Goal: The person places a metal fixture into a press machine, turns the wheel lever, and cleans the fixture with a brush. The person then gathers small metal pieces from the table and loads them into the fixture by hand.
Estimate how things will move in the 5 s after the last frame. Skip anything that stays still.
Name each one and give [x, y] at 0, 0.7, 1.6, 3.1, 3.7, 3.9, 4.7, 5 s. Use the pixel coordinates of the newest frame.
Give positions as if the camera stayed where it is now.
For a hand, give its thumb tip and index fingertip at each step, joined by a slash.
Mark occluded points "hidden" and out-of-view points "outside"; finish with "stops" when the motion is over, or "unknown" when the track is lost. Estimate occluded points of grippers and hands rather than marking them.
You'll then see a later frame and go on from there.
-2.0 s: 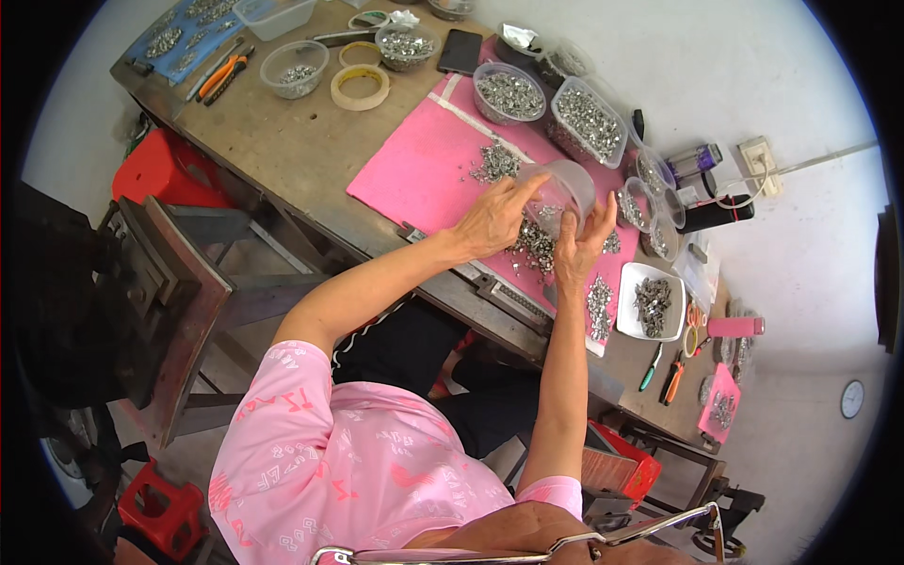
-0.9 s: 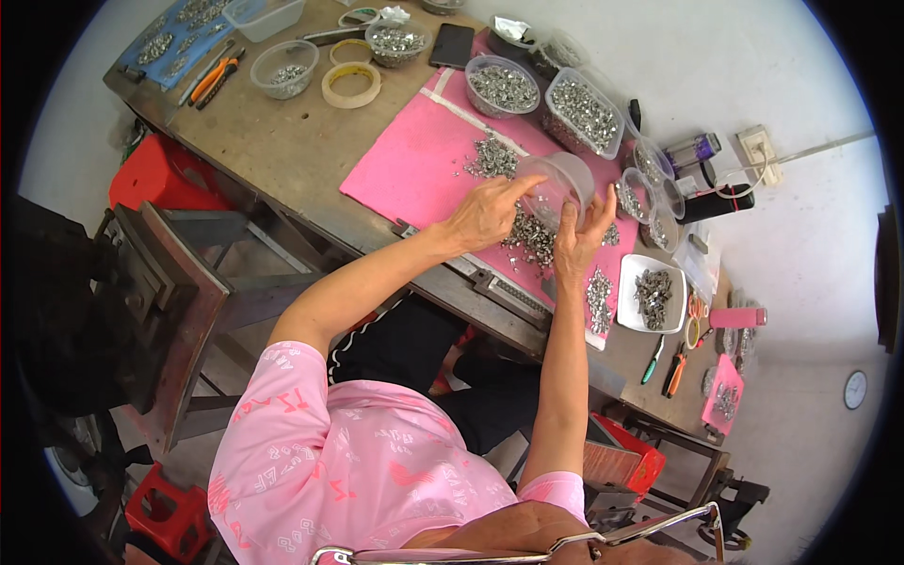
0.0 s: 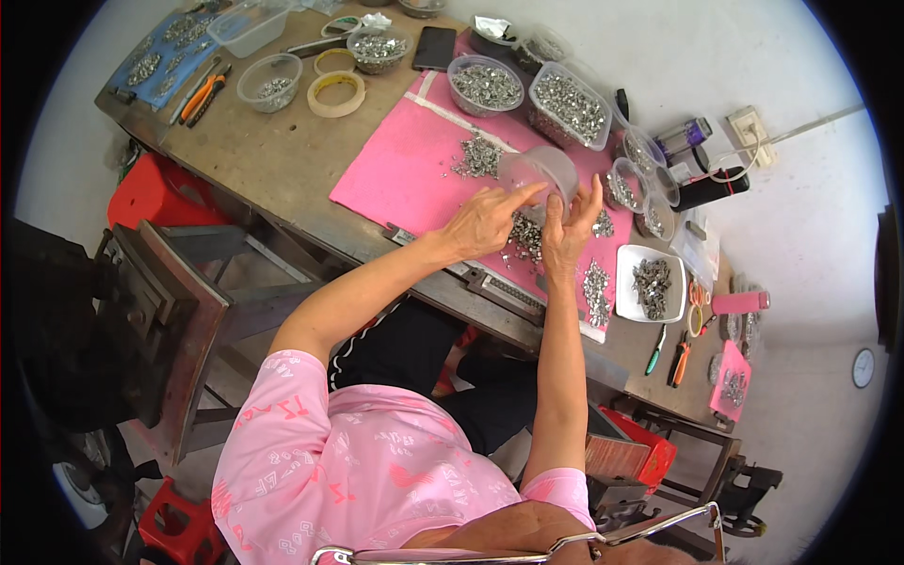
empty clear plastic bowl: [538, 182] [542, 182] [557, 177] outside stops
round clear bowl of metal pieces: [379, 49] [379, 49] [379, 49] [379, 49] [379, 49] [379, 49] [375, 55] [401, 78]
left hand: [505, 214]/[538, 182] [495, 210]/[527, 183] [523, 211]/[525, 189] outside outside [345, 12]/[335, 5] [359, 31]/[350, 39] [385, 55]/[381, 69]
right hand: [551, 195]/[595, 176] [553, 194]/[598, 177] [593, 259]/[599, 238] [564, 343]/[564, 336] [567, 340]/[566, 334] [567, 336]/[565, 331] [567, 326]/[565, 322] [566, 324]/[566, 320]

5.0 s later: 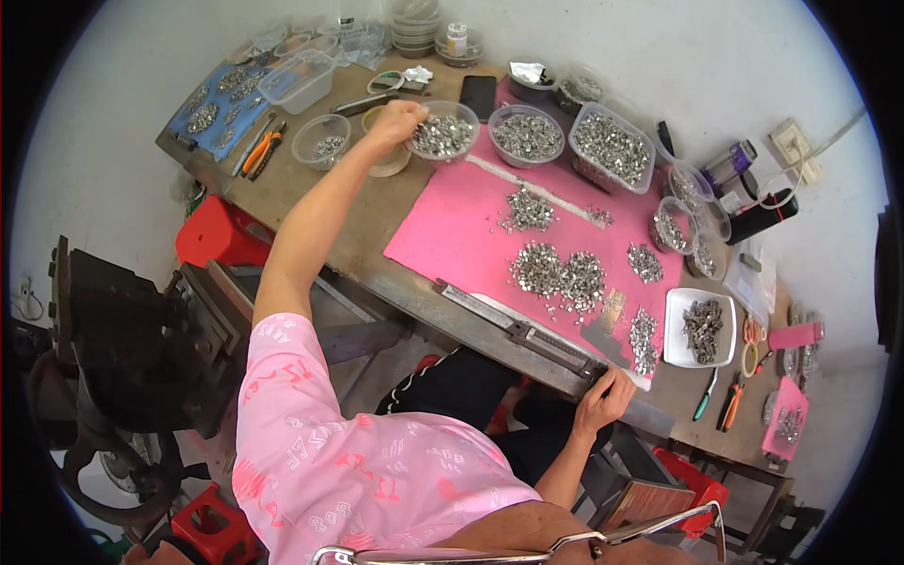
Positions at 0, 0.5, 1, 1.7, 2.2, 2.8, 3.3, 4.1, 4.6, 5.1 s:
round clear bowl of metal pieces: [442, 134] [467, 167] stops
left hand: [426, 110]/[426, 124] [440, 148]/[426, 133] [524, 341]/[532, 313] [496, 269]/[498, 262] [504, 276]/[502, 270] [504, 276]/[503, 271] [500, 278]/[496, 273] [529, 332]/[532, 324] [528, 320]/[537, 300] [507, 312]/[520, 292]
right hand: [612, 370]/[612, 366] [609, 368]/[609, 364] [585, 368]/[604, 358] [554, 304]/[554, 298] [562, 304]/[565, 300] [557, 301]/[561, 299] [560, 306]/[561, 301] [541, 339]/[546, 336] [552, 298]/[552, 293] [545, 297]/[548, 291]

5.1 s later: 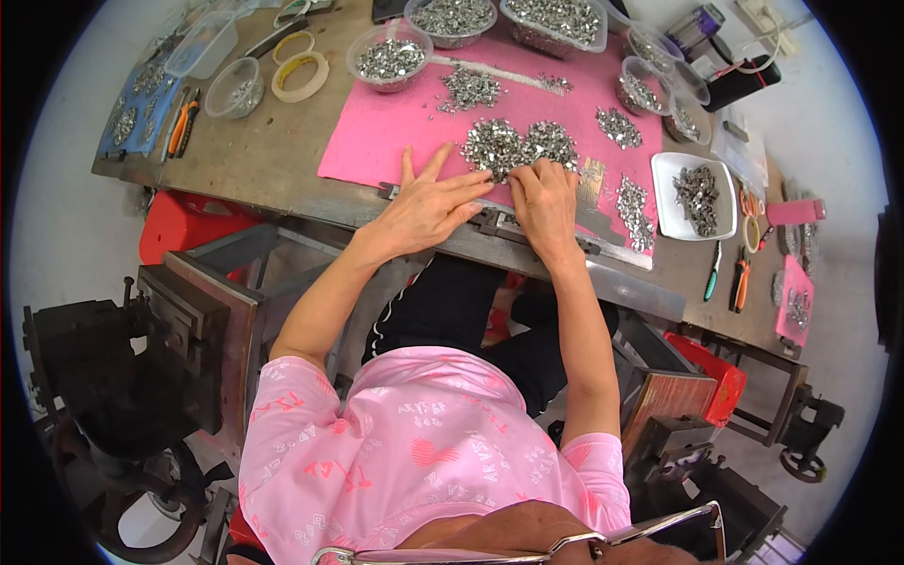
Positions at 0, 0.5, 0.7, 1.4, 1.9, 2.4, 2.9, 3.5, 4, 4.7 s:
left hand: [471, 204]/[482, 179] [469, 173]/[467, 166] [470, 169]/[468, 162] [461, 170]/[459, 166] [462, 172]/[462, 165] [497, 203]/[498, 196] [516, 227]/[518, 220] [469, 171]/[466, 166] [473, 174]/[470, 168] [525, 228]/[523, 221]
right hand: [512, 180]/[514, 173] [515, 181]/[517, 178] [528, 209]/[532, 201] [523, 209]/[523, 205] [520, 190]/[519, 186] [519, 188]/[521, 184] [533, 233]/[538, 227] [508, 184]/[508, 178] [513, 186]/[511, 181] [543, 233]/[548, 227]

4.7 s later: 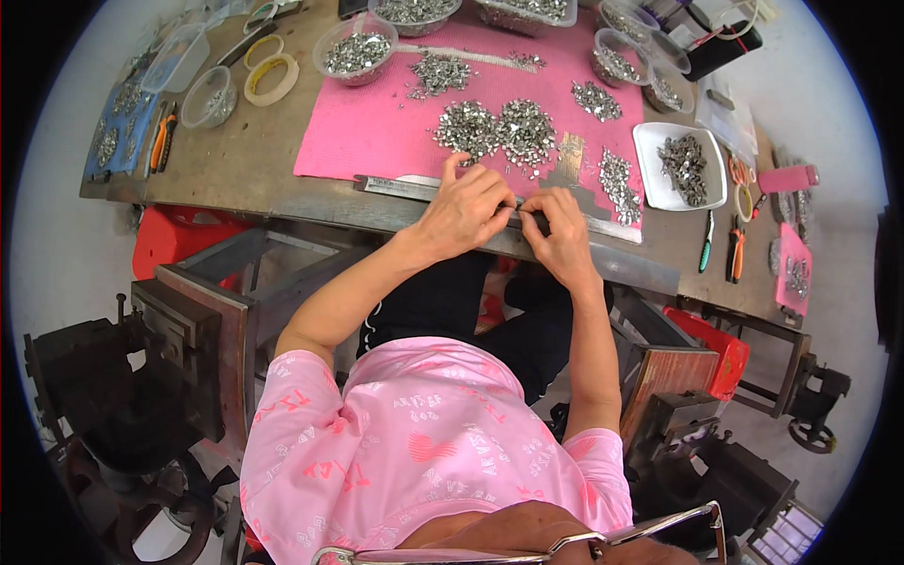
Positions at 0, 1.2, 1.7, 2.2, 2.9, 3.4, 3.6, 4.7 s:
left hand: [506, 210]/[504, 203] [508, 210]/[503, 196] [471, 187]/[468, 181] [471, 188]/[467, 184] [500, 207]/[498, 199] [476, 216]/[464, 190] [475, 216]/[463, 193] [507, 187]/[517, 153]
right hand: [526, 214]/[530, 207] [532, 214]/[536, 207] [504, 162]/[506, 158] [519, 163]/[523, 160] [543, 221]/[541, 213] [535, 219]/[553, 205] [541, 227]/[561, 210] [537, 183]/[534, 157]

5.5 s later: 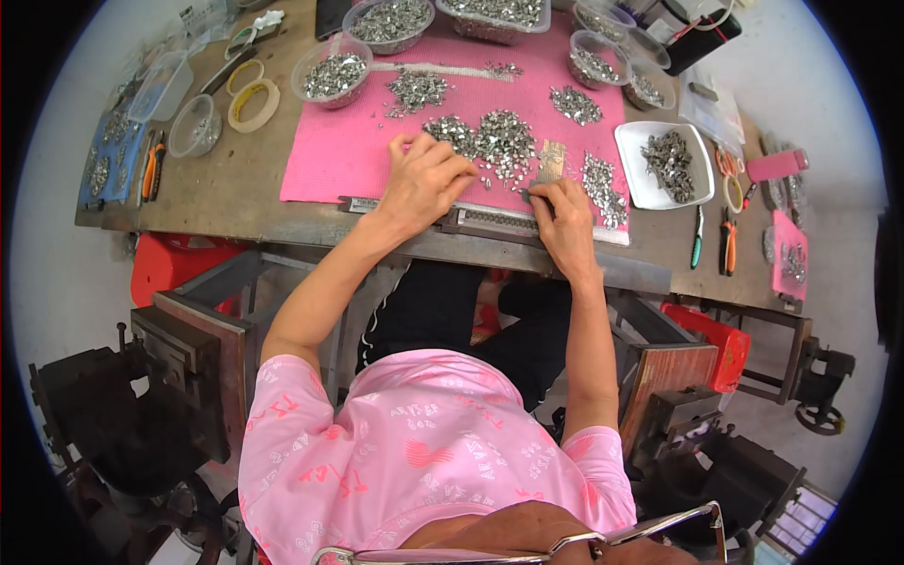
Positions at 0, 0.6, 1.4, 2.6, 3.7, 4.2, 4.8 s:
left hand: [468, 180]/[469, 173] [483, 182]/[481, 173] [474, 220]/[469, 209] [483, 204]/[478, 193] [481, 161]/[479, 157] [467, 215]/[465, 205] [464, 218]/[463, 209]
right hand: [536, 199]/[537, 192] [524, 191]/[529, 189] [489, 190]/[494, 186] [514, 191]/[519, 187] [520, 183]/[524, 179] [485, 217]/[489, 212] [522, 182]/[522, 172]

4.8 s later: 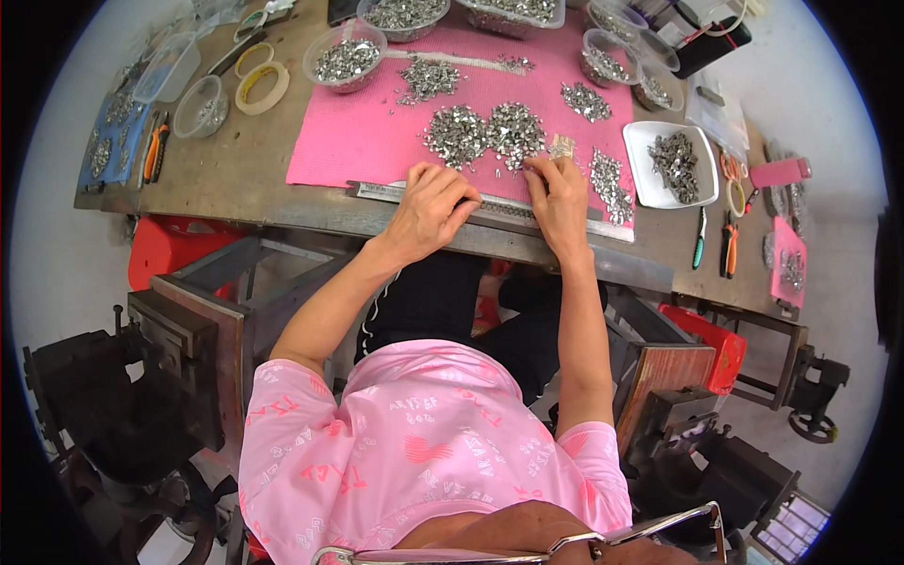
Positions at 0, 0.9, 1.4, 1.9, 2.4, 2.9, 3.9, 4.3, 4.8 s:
left hand: [472, 208]/[471, 199] [479, 209]/[478, 199] [476, 203]/[473, 197] [479, 206]/[474, 196] [498, 208]/[486, 188] [501, 203]/[496, 190] [495, 168]/[496, 163] [485, 173]/[482, 167] [484, 180]/[481, 173]
right hand: [531, 175]/[531, 165] [532, 200]/[535, 199] [532, 197]/[534, 192] [509, 214]/[512, 208] [534, 181]/[537, 180] [523, 211]/[523, 205] [522, 184]/[525, 177] [526, 211]/[531, 206] [510, 180]/[511, 176]

